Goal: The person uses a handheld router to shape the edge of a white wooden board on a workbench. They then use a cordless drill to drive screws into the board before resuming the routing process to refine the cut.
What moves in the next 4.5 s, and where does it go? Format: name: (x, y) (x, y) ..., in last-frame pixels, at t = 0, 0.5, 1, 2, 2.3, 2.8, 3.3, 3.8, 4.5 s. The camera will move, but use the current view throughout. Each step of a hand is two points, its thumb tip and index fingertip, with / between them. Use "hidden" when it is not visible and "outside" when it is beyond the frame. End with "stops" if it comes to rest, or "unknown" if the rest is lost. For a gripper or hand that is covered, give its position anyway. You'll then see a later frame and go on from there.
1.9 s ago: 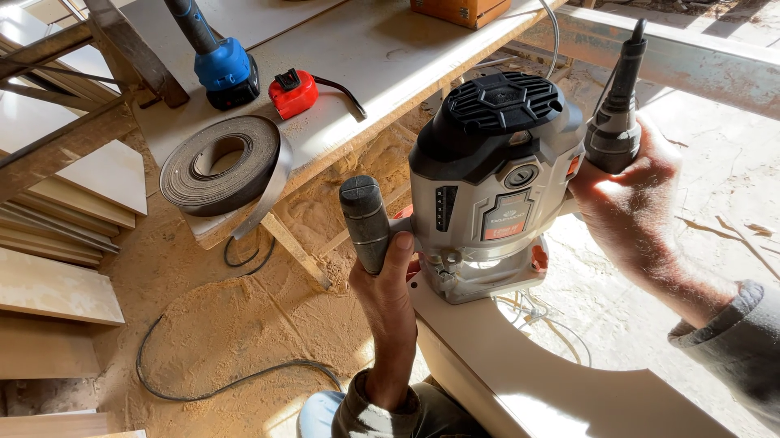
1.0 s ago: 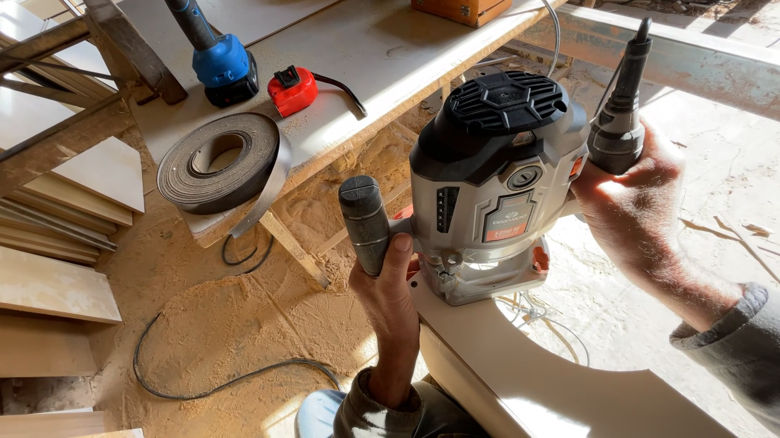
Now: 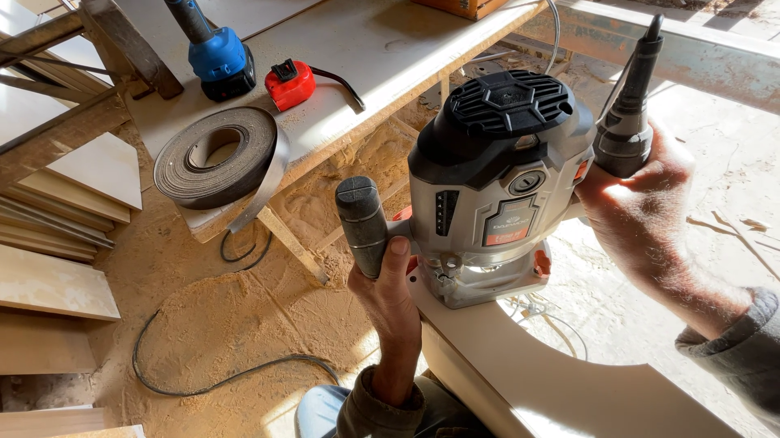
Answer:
grey and black handheld router: (497, 184) (498, 188) (505, 192) (494, 180) (497, 181) (498, 184) (501, 187) (501, 189) (509, 199)
left hand: (396, 240)/(399, 234) (397, 243)/(401, 242) (401, 246)/(407, 246) (396, 237)/(399, 233) (398, 239)/(401, 233) (399, 243)/(401, 236) (400, 246)/(402, 242) (400, 248)/(403, 246) (406, 257)/(407, 248)
right hand: (575, 158)/(591, 140) (579, 162)/(593, 144) (587, 165)/(601, 152) (576, 157)/(593, 134) (576, 161)/(593, 139) (584, 165)/(597, 148) (587, 170)/(602, 154) (589, 171)/(604, 151) (594, 175)/(609, 156)

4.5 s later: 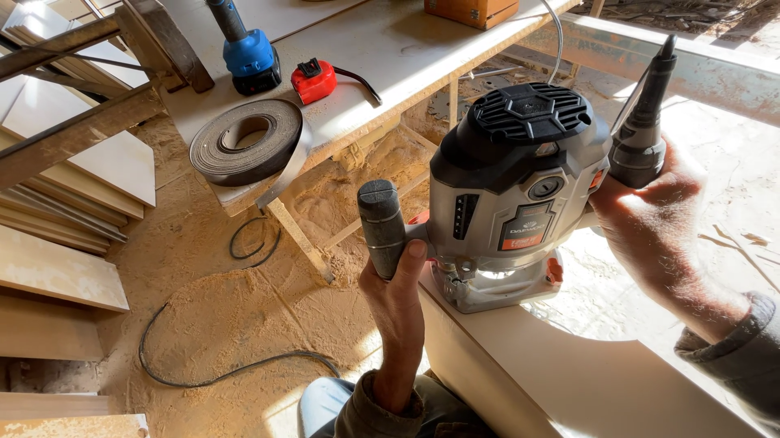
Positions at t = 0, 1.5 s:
grey and black handheld router: (514, 192) (498, 168)
left hand: (417, 243)/(417, 238) (415, 220)/(415, 216)
right hand: (594, 171)/(608, 153) (577, 145)/(590, 122)

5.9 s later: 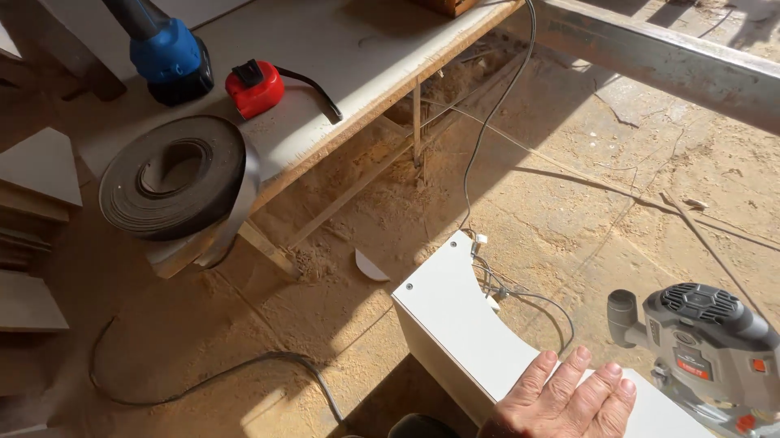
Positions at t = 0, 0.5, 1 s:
left hand: (620, 424)/(620, 388) outside/(600, 366) (552, 336)/(482, 242)

